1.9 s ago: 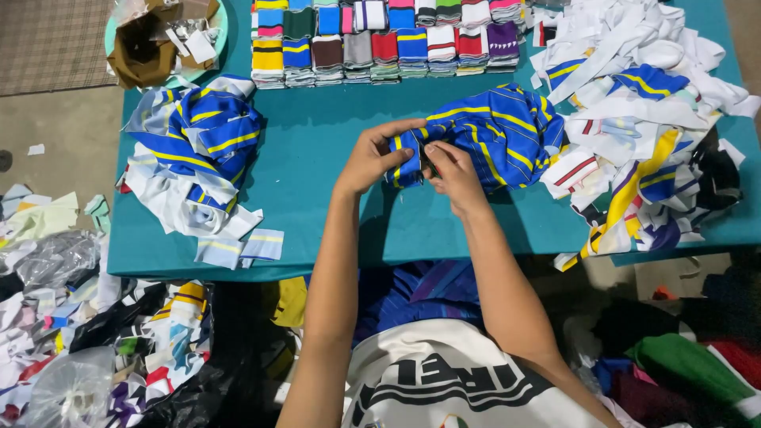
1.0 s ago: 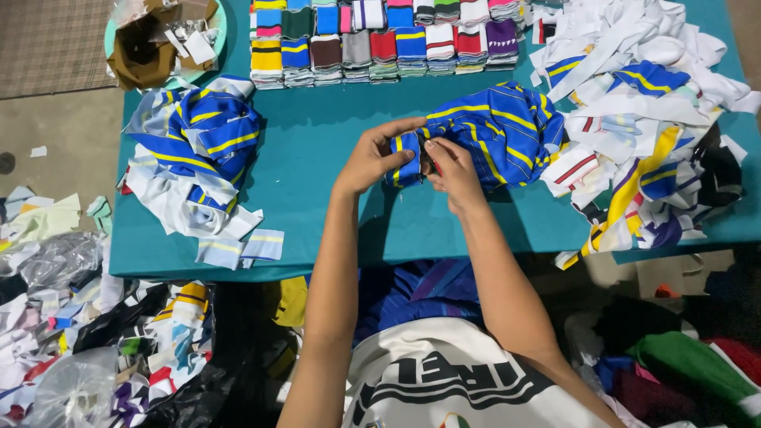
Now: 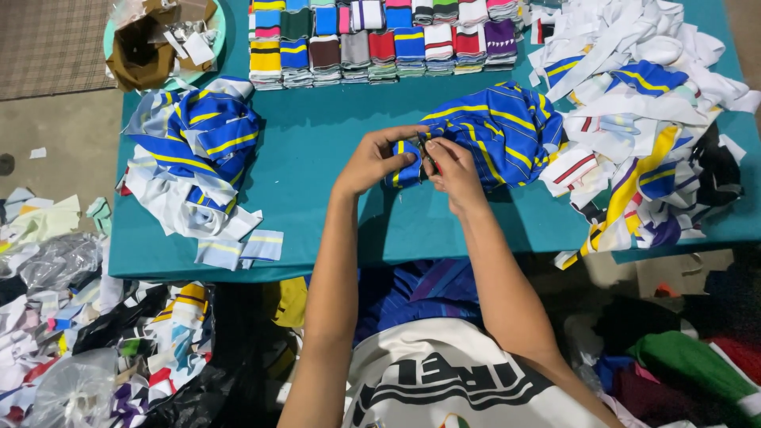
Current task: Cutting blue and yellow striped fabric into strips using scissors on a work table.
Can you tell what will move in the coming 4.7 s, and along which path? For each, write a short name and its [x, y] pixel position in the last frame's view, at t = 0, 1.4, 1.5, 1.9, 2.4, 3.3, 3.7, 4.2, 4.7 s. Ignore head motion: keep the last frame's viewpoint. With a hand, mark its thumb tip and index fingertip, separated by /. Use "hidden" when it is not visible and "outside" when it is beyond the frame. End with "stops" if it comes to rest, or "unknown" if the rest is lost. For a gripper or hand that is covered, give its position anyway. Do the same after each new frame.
blue and yellow striped fabric: [493, 133] [484, 131] [484, 131] [484, 131] [484, 131] [484, 131] [484, 131] [477, 127] [445, 122]
blue and yellow fabric strip: [405, 164] [384, 163] [390, 165] [397, 179] [408, 157] [379, 156] [218, 145] [211, 151] [211, 151]
small black and red scissors: [426, 157] [449, 160] [423, 174] [414, 192] [456, 153] [447, 160] [446, 159] [474, 156] [467, 131]
left hand: [418, 157]/[428, 128] [366, 158]/[375, 152] [386, 169]/[387, 161] [393, 171]/[389, 185] [364, 155]/[369, 171] [370, 160]/[369, 150] [227, 137]/[227, 151] [432, 156]/[417, 128] [341, 91]/[348, 79]
right hand: [426, 143]/[419, 152] [439, 154]/[442, 147] [416, 172]/[419, 157] [405, 189]/[398, 171] [442, 152]/[438, 156] [425, 160]/[422, 153] [426, 161]/[423, 155] [463, 150]/[473, 141] [452, 125]/[448, 125]

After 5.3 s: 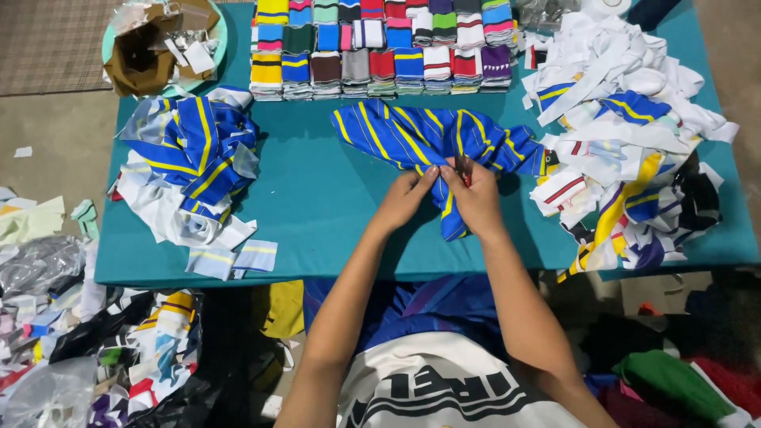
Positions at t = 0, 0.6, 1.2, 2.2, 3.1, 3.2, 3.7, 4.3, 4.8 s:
blue and yellow striped fabric: [440, 143] [409, 147] [404, 150] [418, 117] [412, 125] stops
small black and red scissors: [464, 171] [457, 181] [499, 138] [483, 126] [469, 117] [455, 137] [422, 155] [449, 156] [463, 152]
left hand: [438, 169]/[434, 190] [340, 142]/[340, 142] [333, 130]/[330, 114] [354, 101]/[361, 121] [387, 125]/[375, 125] [377, 129]/[379, 130] [374, 129]/[383, 128] [390, 138]/[393, 139] [390, 146]/[356, 110]
right hand: [445, 168]/[442, 163] [451, 181]/[446, 170] [488, 139]/[476, 123] [473, 116]/[496, 91] [461, 120]/[492, 84] [441, 138]/[455, 115] [418, 159]/[423, 135] [444, 153]/[441, 128] [450, 148]/[477, 119]

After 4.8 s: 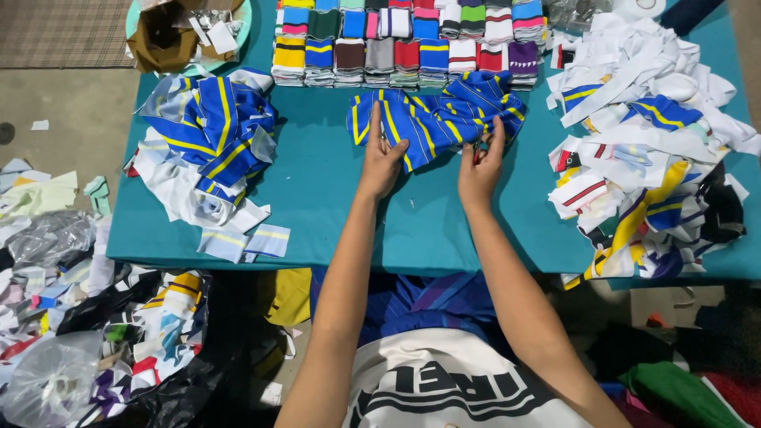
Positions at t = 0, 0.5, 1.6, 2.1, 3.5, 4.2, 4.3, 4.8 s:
small black and red scissors: [480, 149] [484, 150] [432, 167] [433, 169] [428, 162] stops
left hand: [407, 139]/[375, 100] [402, 139]/[410, 121] [414, 152]/[398, 116] [411, 148]/[395, 113] [417, 151]/[403, 114] [417, 150]/[403, 114] [418, 150]/[403, 114] [422, 156]/[410, 117]
right hand: [467, 145]/[497, 116] [477, 151]/[475, 144] [438, 158]/[424, 178] [442, 163]/[423, 176] [433, 157]/[421, 175] [434, 157]/[423, 176] stops

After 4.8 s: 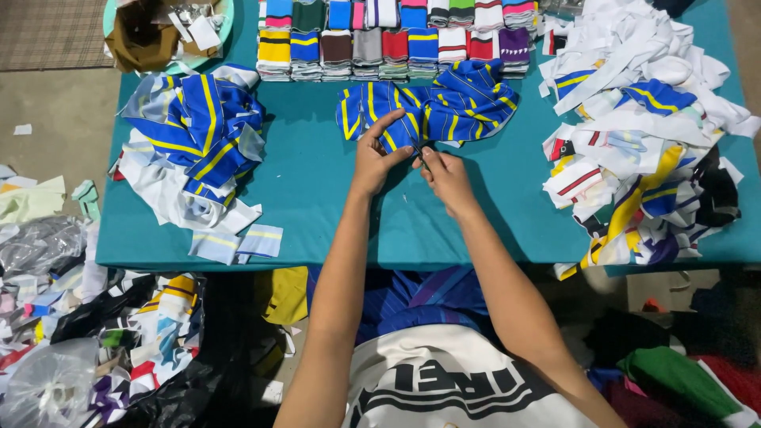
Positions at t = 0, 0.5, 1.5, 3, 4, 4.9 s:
small black and red scissors: [423, 155] [425, 153] [426, 152] [429, 151] [459, 136] [421, 166]
left hand: [413, 149]/[400, 109] [414, 148]/[398, 106] [423, 160]/[412, 114] [429, 171]/[423, 118] [406, 157]/[398, 121] [408, 151]/[406, 121]
right hand: [425, 148]/[418, 174] [428, 147]/[418, 171] [430, 143]/[425, 175] [434, 143]/[432, 174] [435, 141]/[448, 150] [431, 158]/[422, 191]

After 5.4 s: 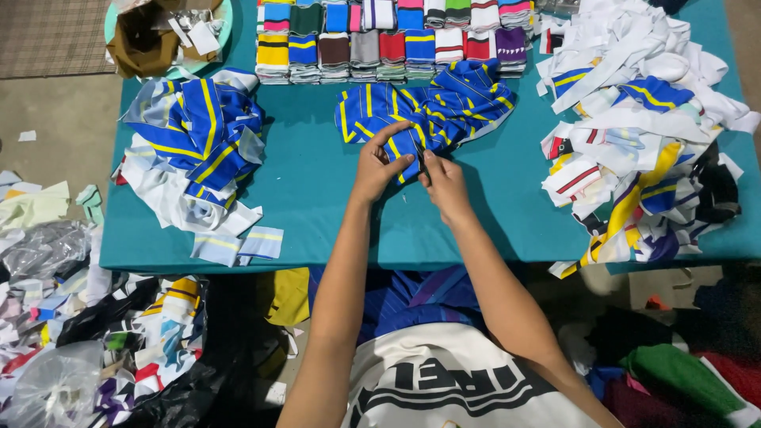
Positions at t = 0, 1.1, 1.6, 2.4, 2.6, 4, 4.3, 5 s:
small black and red scissors: [421, 160] [422, 158] [424, 159] [440, 154] [459, 144] [419, 155] stops
left hand: [413, 157]/[406, 122] [420, 164]/[408, 120] [423, 165]/[411, 119] [390, 133]/[401, 120] [401, 140]/[402, 113] [407, 160]/[400, 122] [407, 159]/[399, 122] [414, 160]/[401, 120]
right hand: [424, 148]/[422, 181] [427, 149]/[423, 171] [428, 147]/[425, 175] [447, 150]/[432, 170] [442, 141]/[447, 143] [418, 145]/[424, 180] stops

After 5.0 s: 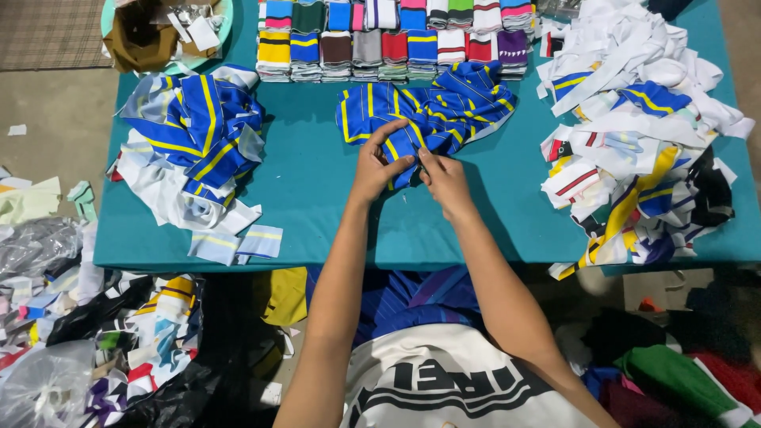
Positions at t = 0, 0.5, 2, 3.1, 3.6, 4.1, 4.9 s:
small black and red scissors: [420, 157] [421, 157] [421, 155] [468, 139] [423, 163] [429, 161] [429, 140]
left hand: [414, 159]/[402, 119] [416, 162]/[405, 119] [421, 166]/[411, 123] [397, 141]/[394, 118] [405, 143]/[401, 112] [422, 157]/[416, 120] [425, 145]/[418, 101]
right hand: [420, 147]/[422, 180] [421, 146]/[422, 179] [422, 148]/[424, 174] [451, 133]/[453, 152] [436, 157]/[417, 179] [436, 149]/[426, 182] [436, 129]/[433, 165]

